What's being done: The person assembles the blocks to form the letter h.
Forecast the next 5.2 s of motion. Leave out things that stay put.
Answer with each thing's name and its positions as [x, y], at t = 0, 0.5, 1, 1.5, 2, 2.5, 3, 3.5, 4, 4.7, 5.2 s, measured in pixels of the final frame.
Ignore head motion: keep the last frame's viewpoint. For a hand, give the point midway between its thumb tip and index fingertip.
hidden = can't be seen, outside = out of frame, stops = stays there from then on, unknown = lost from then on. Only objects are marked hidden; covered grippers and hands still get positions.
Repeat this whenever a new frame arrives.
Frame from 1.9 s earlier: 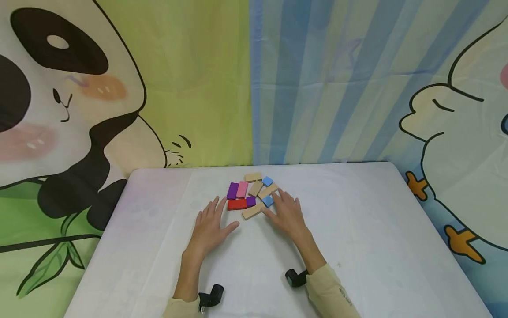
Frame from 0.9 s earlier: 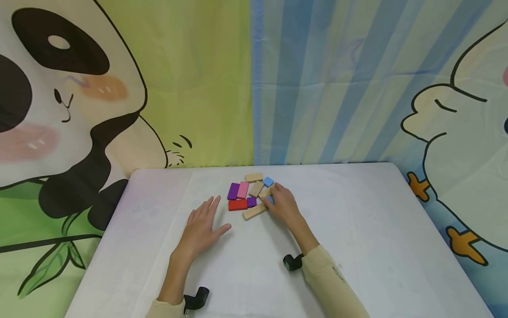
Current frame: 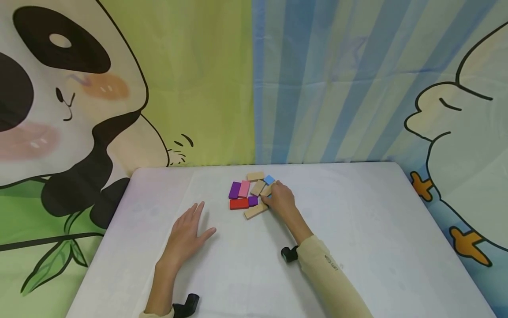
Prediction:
long wooden block: [268, 191] [268, 191] [268, 190] [248, 196] [202, 229] [194, 239] stops
right hand: [265, 199] [266, 193] [266, 194] [244, 200] [200, 236] [192, 247] [194, 243] [207, 230] [254, 214] [252, 217] [249, 217]

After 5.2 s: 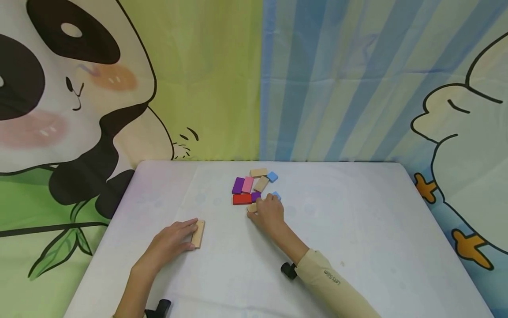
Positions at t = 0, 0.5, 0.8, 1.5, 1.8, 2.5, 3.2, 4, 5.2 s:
long wooden block: [254, 208] [254, 209] [251, 212] [250, 211] [239, 209] [207, 212] [202, 208] stops
right hand: [252, 213] [251, 212] [249, 215] [248, 216] [237, 215] [205, 218] [201, 215] [200, 215] [203, 208]

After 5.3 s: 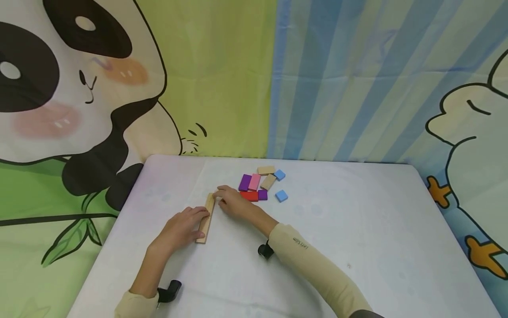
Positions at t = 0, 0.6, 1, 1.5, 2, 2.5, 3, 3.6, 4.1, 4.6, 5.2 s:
purple rectangular block: [245, 182] [245, 182] [245, 182] [245, 182] [245, 182] [243, 183] [243, 183] [242, 182] [243, 182] [243, 184] [228, 183]
right hand: [213, 201] [253, 187] [258, 185] [255, 182] [247, 182] [241, 188] [241, 188] [242, 188] [241, 188] [241, 188] [226, 187]

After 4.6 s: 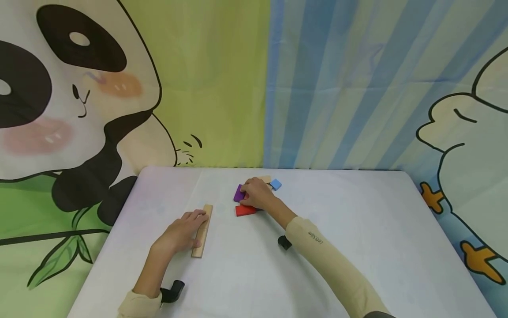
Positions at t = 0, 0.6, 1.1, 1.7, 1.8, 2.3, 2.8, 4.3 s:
purple rectangular block: [239, 193] [224, 193] [211, 194] stops
right hand: [238, 197] [221, 197] [208, 197] [209, 200] [209, 200] [208, 202] [209, 201] [240, 212]

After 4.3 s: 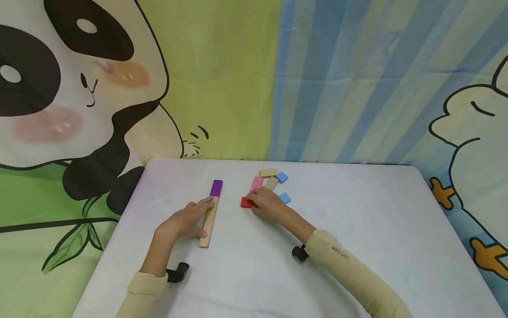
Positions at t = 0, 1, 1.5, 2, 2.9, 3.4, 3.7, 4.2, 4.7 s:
red rectangular block: [249, 202] [245, 191] [247, 184] [244, 186] [229, 180] [222, 171] stops
right hand: [246, 205] [240, 190] [242, 186] [238, 186] [225, 181] [219, 175] stops

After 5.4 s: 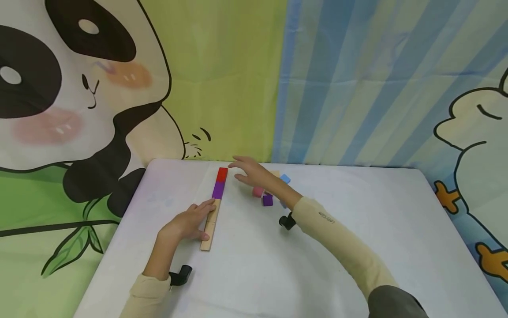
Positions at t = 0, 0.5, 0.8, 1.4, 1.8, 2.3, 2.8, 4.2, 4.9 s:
short wooden block: [274, 186] [274, 186] [274, 186] [274, 186] [272, 189] [272, 189] [273, 189] [247, 238] [247, 238]
right hand: [229, 173] [263, 193] [271, 196] [273, 192] [271, 192] [270, 193] [272, 192] [248, 245] [248, 246]

